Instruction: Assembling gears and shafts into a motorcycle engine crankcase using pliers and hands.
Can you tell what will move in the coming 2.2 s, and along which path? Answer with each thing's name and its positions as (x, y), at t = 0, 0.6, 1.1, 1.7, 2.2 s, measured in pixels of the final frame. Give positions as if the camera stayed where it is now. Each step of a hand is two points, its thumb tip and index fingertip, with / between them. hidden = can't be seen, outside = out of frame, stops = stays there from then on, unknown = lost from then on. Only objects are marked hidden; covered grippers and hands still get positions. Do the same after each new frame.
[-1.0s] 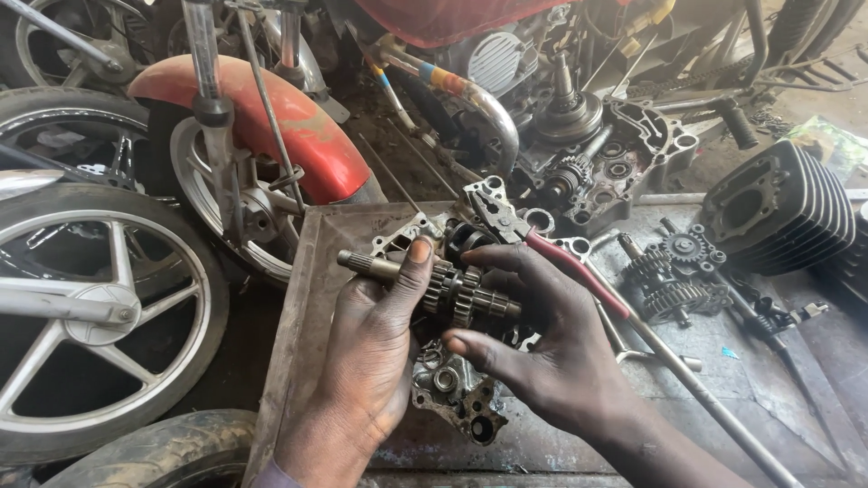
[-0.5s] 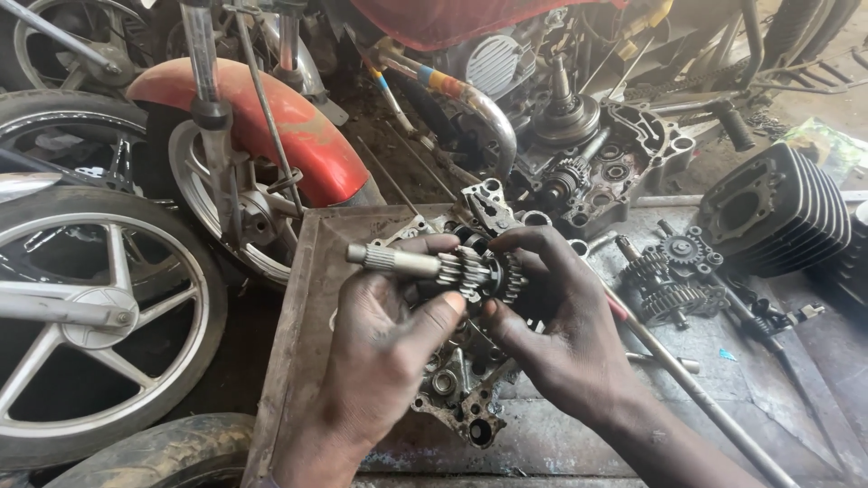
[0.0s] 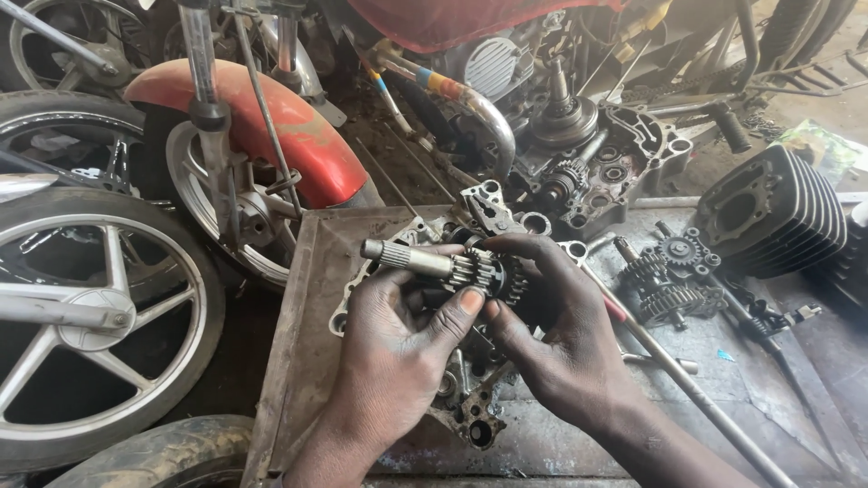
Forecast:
steel transmission shaft with gears: (453, 267) (455, 274) (462, 264) (479, 282) (392, 262)
left hand: (479, 291)/(469, 257) (466, 279)/(462, 292) (422, 262)/(464, 265) (469, 285)/(490, 260) (381, 239)/(404, 220)
right hand: (479, 302)/(478, 249) (472, 320)/(481, 248) (502, 271)/(504, 235) (464, 328)/(462, 275) (440, 340)/(437, 343)

